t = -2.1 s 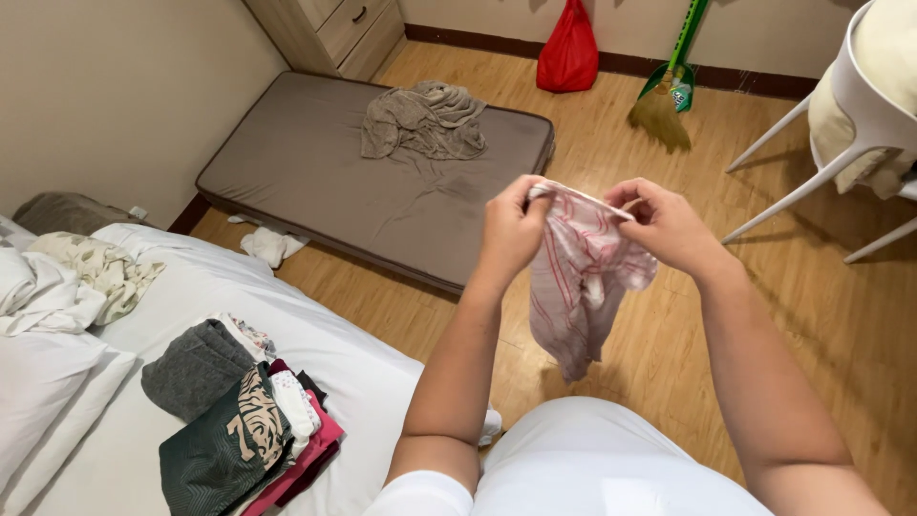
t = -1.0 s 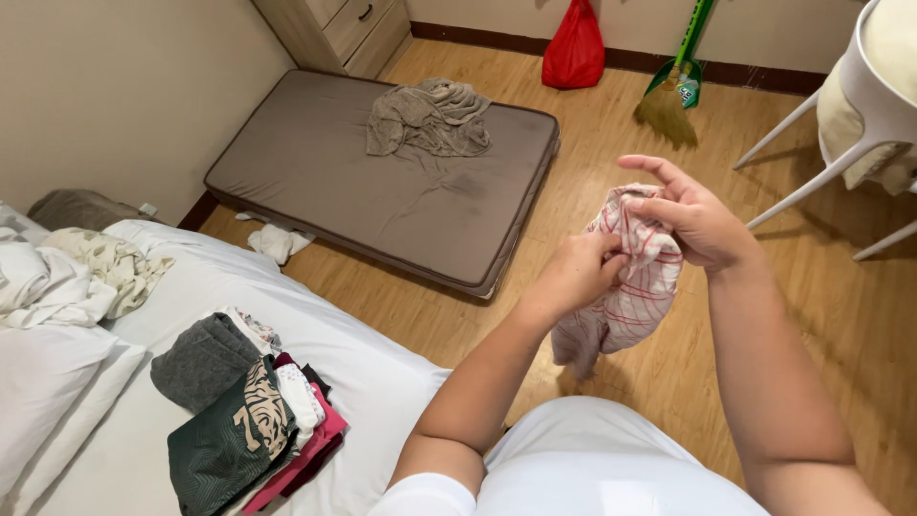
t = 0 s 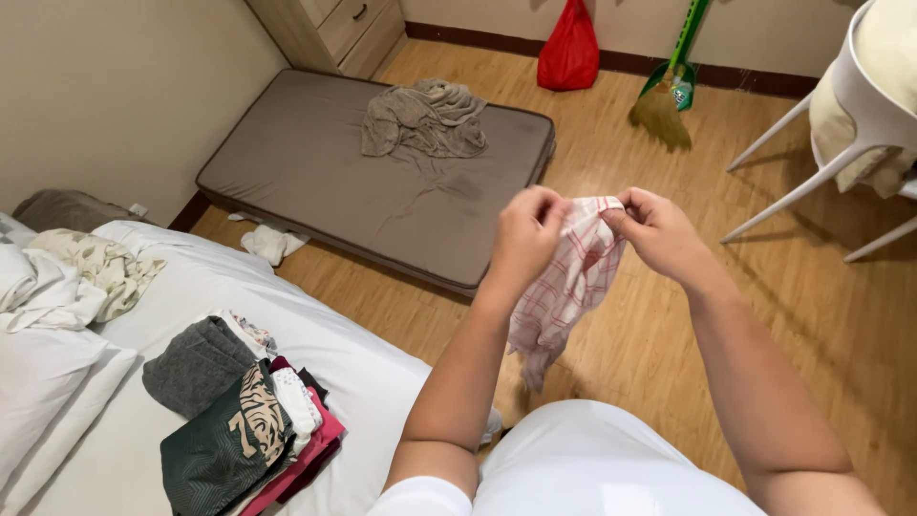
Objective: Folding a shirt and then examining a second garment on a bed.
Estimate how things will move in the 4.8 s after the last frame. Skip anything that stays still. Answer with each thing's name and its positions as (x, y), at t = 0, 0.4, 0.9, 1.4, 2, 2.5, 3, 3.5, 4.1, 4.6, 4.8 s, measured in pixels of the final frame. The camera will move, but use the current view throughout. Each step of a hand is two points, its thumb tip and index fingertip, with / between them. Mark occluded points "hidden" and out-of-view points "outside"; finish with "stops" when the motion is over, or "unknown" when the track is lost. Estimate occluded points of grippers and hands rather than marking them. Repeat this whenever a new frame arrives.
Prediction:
white garment with pink plaid stripes: (570, 280) (599, 273) (590, 288) (578, 264) (593, 257) (596, 275) (553, 294) (581, 295) (586, 291) (558, 294) (547, 285)
left hand: (568, 202)/(565, 207) (588, 241)/(584, 244) (581, 204)/(574, 228) (578, 215)/(568, 217) (576, 218)/(572, 215) (571, 206)/(575, 209) (561, 204)/(565, 205) (586, 251)/(573, 250) (587, 213)/(593, 212) (596, 226)/(601, 217) (563, 204)/(571, 205)
right hand: (606, 218)/(603, 217) (614, 192)/(614, 191) (585, 243)/(593, 223) (603, 208)/(601, 212) (609, 199)/(609, 207) (617, 195)/(644, 191) (575, 247)/(581, 243) (597, 210)/(611, 220) (597, 229)/(608, 226) (588, 250)/(578, 241) (578, 246)/(575, 241)

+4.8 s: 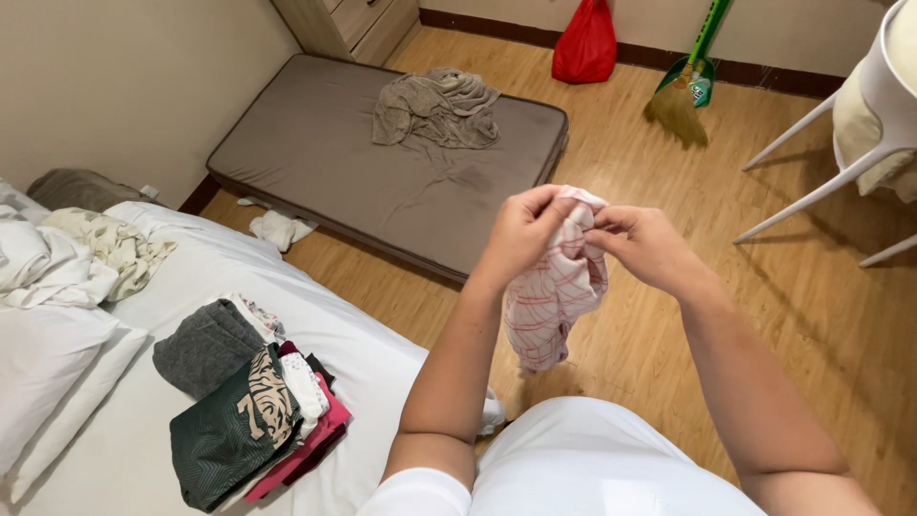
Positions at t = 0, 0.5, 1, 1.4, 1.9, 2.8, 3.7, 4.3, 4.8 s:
white garment with pink plaid stripes: (556, 280) (556, 279) (576, 272) (600, 264) (598, 257) (560, 280) (592, 275) (603, 247) (563, 261)
left hand: (575, 198)/(584, 199) (564, 194)/(562, 190) (562, 190)/(555, 194) (589, 233)/(587, 226) (589, 226)/(585, 224) (559, 196)/(562, 192) (588, 230)/(578, 225) (546, 194)/(553, 189) (540, 190)/(546, 181)
right hand: (588, 241)/(585, 236) (592, 228)/(600, 229) (603, 213)/(609, 218) (614, 202)/(618, 210) (615, 203)/(621, 209) (576, 241)/(579, 231) (617, 194)/(610, 202) (682, 175)/(681, 181) (597, 222)/(598, 214)

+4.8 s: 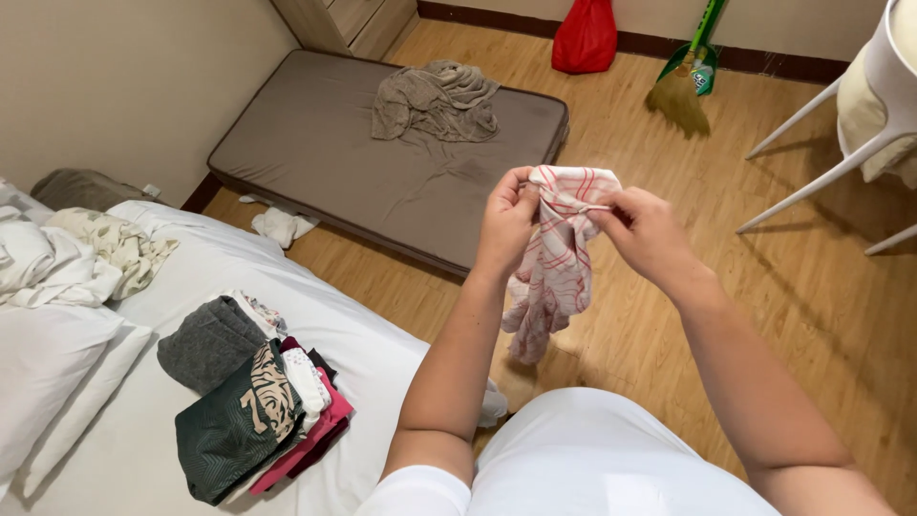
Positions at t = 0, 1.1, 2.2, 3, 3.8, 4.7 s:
white garment with pink plaid stripes: (559, 255) (594, 278) (573, 252) (576, 260) (594, 269) (569, 253)
left hand: (536, 184)/(541, 176) (595, 218)/(587, 214) (553, 197)/(558, 210) (563, 193)/(564, 189) (587, 203)/(577, 196) (553, 165)/(555, 170)
right hand: (592, 216)/(593, 208) (641, 174)/(628, 184) (625, 190)/(639, 161) (623, 191)/(627, 183) (626, 197)/(626, 193) (606, 192)/(609, 189)

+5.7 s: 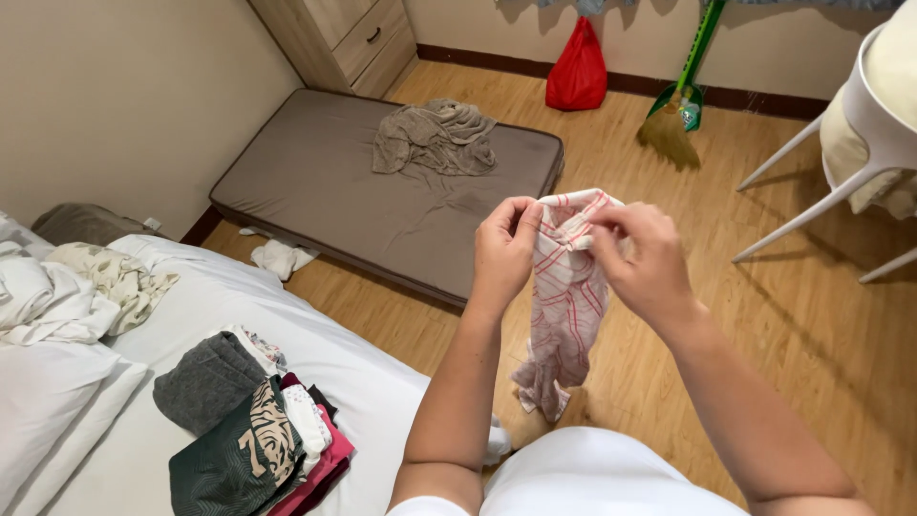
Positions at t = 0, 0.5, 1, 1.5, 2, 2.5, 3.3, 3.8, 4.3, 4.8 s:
white garment with pink plaid stripes: (566, 294) (548, 295) (530, 292) (512, 322) (509, 320) (556, 318) (626, 350) (621, 355) (567, 367) (514, 353)
left hand: (536, 205)/(542, 209) (525, 205)/(534, 210) (502, 221)/(510, 224) (511, 250)/(516, 245) (496, 250)/(507, 242) (529, 240)/(537, 230) (582, 285)/(589, 269) (565, 285)/(579, 287) (577, 344)/(585, 332) (508, 284)/(488, 279)
right hand: (592, 229)/(589, 221) (566, 238)/(576, 221) (577, 221)/(571, 216) (560, 224)/(558, 220) (513, 280)/(532, 232) (618, 250)/(606, 236) (667, 268)/(657, 250) (670, 257)/(638, 250) (588, 235)/(577, 204) (534, 264)/(531, 237)

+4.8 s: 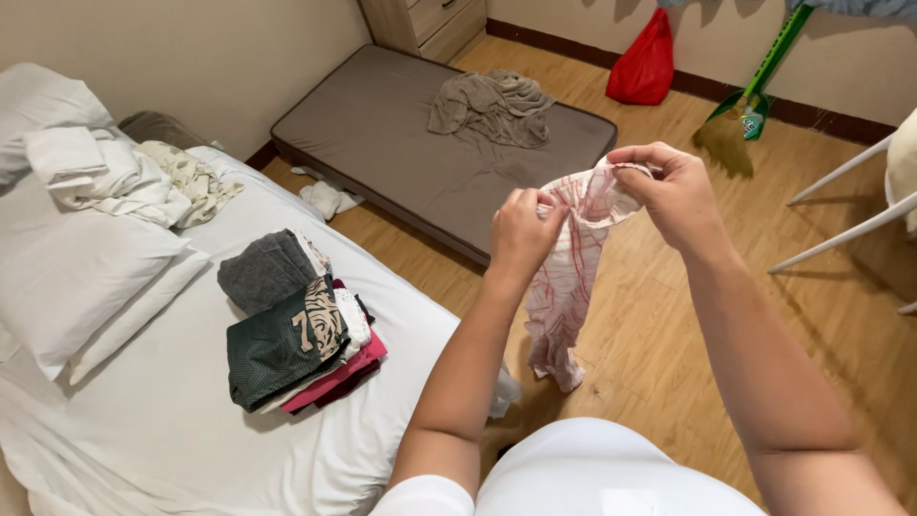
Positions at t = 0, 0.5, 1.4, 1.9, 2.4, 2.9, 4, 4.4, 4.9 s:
white garment with pink plaid stripes: (567, 269) (569, 258) (558, 261) (566, 252) (543, 249) (537, 252) (597, 273) (614, 250) (572, 292)
left hand: (570, 213)/(551, 208) (528, 184)/(532, 174) (501, 190)/(502, 192) (463, 175)/(467, 174) (467, 180)/(468, 178) (440, 189)/(440, 189) (582, 248)/(592, 221) (576, 239)/(578, 237) (596, 235)/(594, 229)
right hand: (606, 182)/(609, 158) (638, 189)/(633, 160) (661, 172)/(662, 160) (664, 208)/(627, 205) (625, 246)/(611, 246) (611, 214)/(612, 209) (622, 197)/(610, 186) (683, 167)/(677, 154) (600, 254)/(585, 203)

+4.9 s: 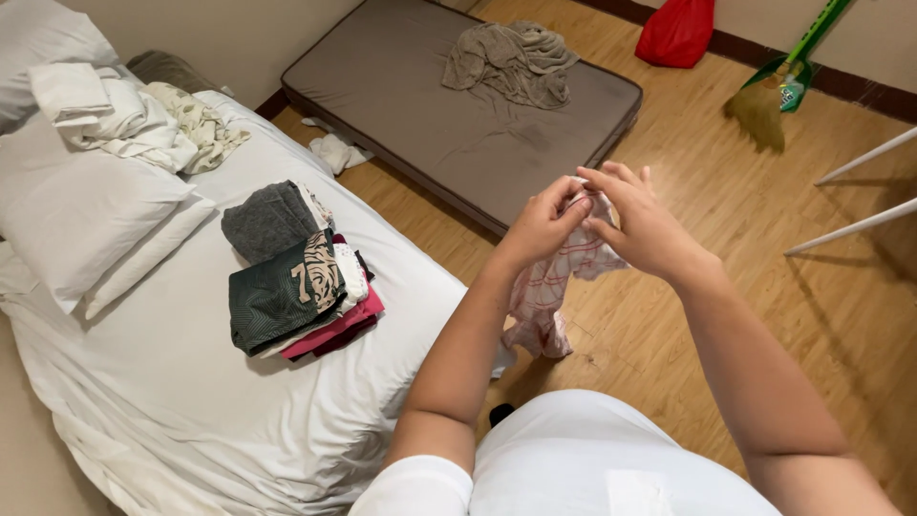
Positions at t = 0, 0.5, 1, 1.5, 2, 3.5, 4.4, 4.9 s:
white garment with pink plaid stripes: (559, 265) (583, 259) (609, 242) (570, 278) (592, 252) (569, 269) (565, 281) (569, 275)
left hand: (587, 208)/(586, 202) (580, 238)/(575, 217) (565, 216)/(571, 225) (586, 210)/(592, 204) (561, 221)/(564, 221) (568, 237)/(566, 221) (574, 212)/(582, 199) (585, 228)/(574, 211)
right hand: (591, 227)/(579, 173) (612, 202)/(615, 191) (703, 152)/(697, 145) (589, 232)/(596, 212) (628, 178)/(643, 174) (596, 206)/(605, 192) (569, 240)/(573, 184) (591, 195)/(586, 179)

